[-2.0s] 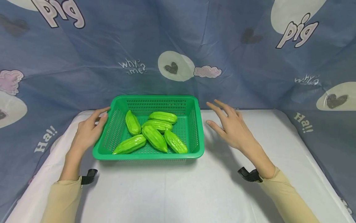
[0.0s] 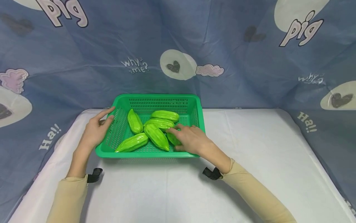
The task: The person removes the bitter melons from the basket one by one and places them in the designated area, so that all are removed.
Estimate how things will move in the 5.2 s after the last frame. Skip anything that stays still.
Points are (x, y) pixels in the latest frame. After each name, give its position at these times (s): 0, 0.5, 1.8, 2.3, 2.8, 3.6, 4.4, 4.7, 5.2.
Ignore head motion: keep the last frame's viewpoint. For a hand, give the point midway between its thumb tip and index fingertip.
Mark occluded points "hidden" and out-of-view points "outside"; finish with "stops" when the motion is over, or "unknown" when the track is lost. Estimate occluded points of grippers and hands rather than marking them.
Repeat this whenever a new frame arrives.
green bitter melon: (176, 139) (175, 131) (204, 108) (209, 108) (209, 114) (208, 116) stops
right hand: (166, 140) (165, 131) (195, 105) (202, 104) (201, 110) (201, 111) (197, 105) (182, 111) (163, 128)

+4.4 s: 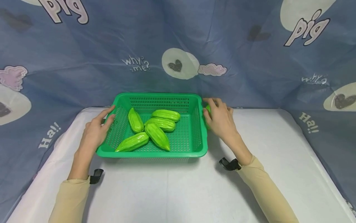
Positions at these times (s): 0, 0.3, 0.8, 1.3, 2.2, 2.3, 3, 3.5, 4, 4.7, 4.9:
green bitter melon: (157, 136) (157, 136) (157, 136) (157, 136) (166, 138) (167, 138) (176, 137) (180, 136) hidden hidden hidden
right hand: (199, 105) (184, 111) (164, 127) (153, 132) (159, 142) (159, 139) (164, 135) (168, 133) (170, 136) (171, 131) (172, 128)

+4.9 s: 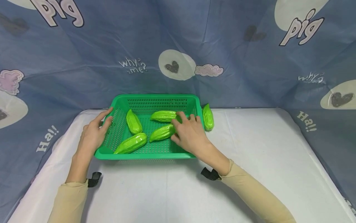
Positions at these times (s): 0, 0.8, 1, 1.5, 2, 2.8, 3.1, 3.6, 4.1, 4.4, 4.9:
green bitter melon: hidden (193, 116) (199, 112) (212, 110) (219, 114) (218, 118) stops
right hand: (170, 129) (182, 114) (187, 111) (204, 107) (212, 109) (210, 112) (208, 112) (208, 111) (197, 105) (178, 113) (166, 127)

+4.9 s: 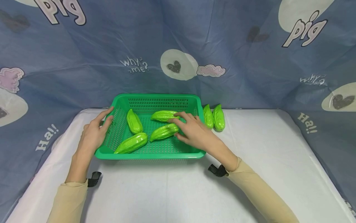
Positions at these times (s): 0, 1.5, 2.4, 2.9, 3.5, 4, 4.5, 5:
green bitter melon: (165, 131) (168, 135) (170, 136) (170, 128) (184, 111) (205, 108) (219, 108) (231, 110)
right hand: (167, 127) (164, 136) (164, 138) (162, 129) (177, 113) (197, 107) (212, 107) (224, 107)

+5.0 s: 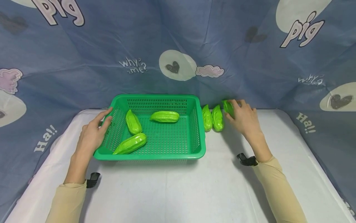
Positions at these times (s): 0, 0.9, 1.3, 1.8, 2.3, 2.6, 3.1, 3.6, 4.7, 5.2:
green bitter melon: (230, 110) (229, 119) stops
green bitter melon: (165, 116) (165, 116) (165, 116) (165, 116) (165, 116) (165, 116) (165, 116) (165, 116) (170, 118) (172, 119)
right hand: (223, 107) (223, 113) (222, 113) (220, 111) (194, 109) (178, 117) (169, 119) (164, 120) stops

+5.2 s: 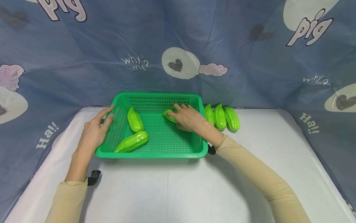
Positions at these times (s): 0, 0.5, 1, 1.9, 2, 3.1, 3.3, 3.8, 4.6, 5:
green bitter melon: (174, 118) (175, 119) (174, 113) (186, 111) (188, 112) (210, 116) (211, 118) (213, 125) (213, 141) (214, 142)
right hand: (167, 120) (167, 121) (165, 115) (177, 111) (179, 112) (202, 115) (203, 115) (206, 122) (204, 138) (207, 138)

